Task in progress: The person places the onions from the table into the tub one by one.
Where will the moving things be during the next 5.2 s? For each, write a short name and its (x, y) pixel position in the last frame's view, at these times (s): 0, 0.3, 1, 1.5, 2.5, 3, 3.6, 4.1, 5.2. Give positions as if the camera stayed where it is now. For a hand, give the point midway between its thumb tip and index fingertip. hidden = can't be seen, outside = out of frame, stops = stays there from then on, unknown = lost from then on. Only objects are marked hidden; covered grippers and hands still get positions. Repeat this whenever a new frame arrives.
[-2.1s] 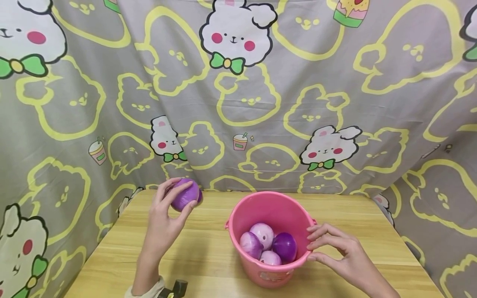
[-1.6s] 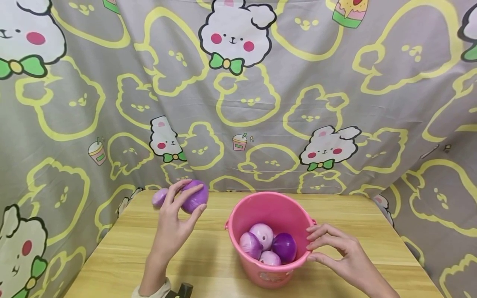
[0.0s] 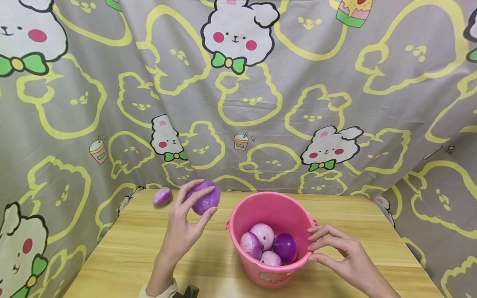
light purple onion: (205, 197) (206, 198) (211, 198) (217, 199) (231, 199) (238, 204) (243, 207) (247, 209) (257, 222)
left hand: (214, 200) (216, 201) (220, 202) (227, 202) (240, 205) (247, 211) (252, 216) (256, 218) (265, 227)

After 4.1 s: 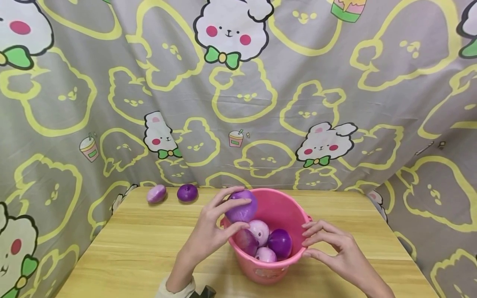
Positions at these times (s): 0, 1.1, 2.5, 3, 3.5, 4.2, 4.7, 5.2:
light purple onion: (241, 207) (252, 219) (283, 246) stops
left hand: (251, 215) (259, 224) (236, 203) (227, 196) (222, 192) (214, 188) (209, 189) (205, 189)

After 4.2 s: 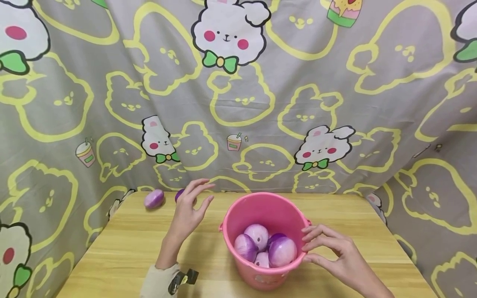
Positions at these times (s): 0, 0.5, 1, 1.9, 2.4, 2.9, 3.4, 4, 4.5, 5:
dark purple onion: (181, 196) (181, 196) (181, 196) (181, 196) (181, 196) (191, 197) stops
left hand: (213, 192) (207, 193) (203, 193) (201, 191) (198, 190) (194, 193) stops

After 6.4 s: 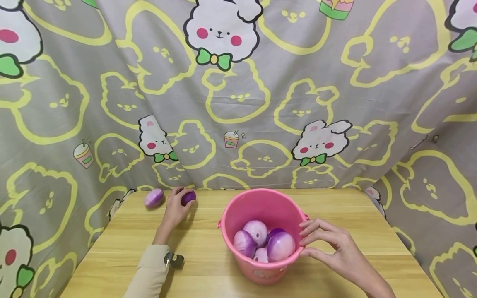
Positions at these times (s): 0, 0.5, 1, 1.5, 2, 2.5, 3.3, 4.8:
dark purple onion: (188, 197) (184, 197) (183, 195) (184, 193) (186, 192) (187, 192) (186, 189) (183, 188)

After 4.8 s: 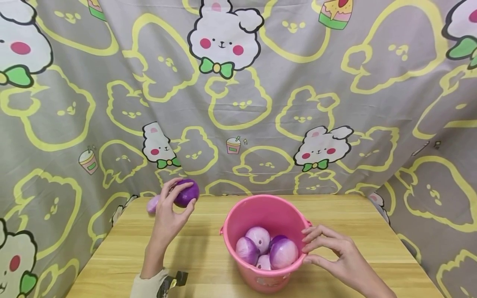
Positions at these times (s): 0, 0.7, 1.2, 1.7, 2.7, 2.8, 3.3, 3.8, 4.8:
dark purple onion: (186, 193) (188, 193) (190, 193) (194, 194) (203, 196) (204, 196) (212, 199) (220, 198) (229, 198)
left hand: (193, 194) (196, 195) (199, 196) (203, 197) (212, 200) (213, 200) (220, 205) (228, 204) (237, 205)

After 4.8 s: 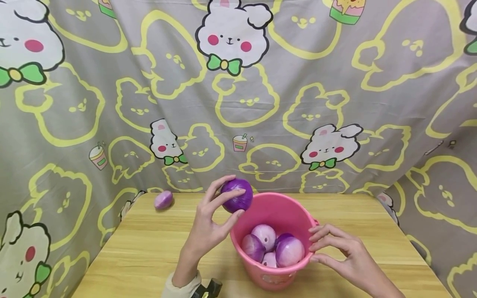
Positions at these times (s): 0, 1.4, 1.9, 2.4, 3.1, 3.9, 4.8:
dark purple onion: (236, 196) (246, 201) (250, 205) (254, 207) (275, 232) stops
left hand: (244, 203) (253, 207) (257, 211) (260, 213) (260, 213) (252, 207) (236, 202)

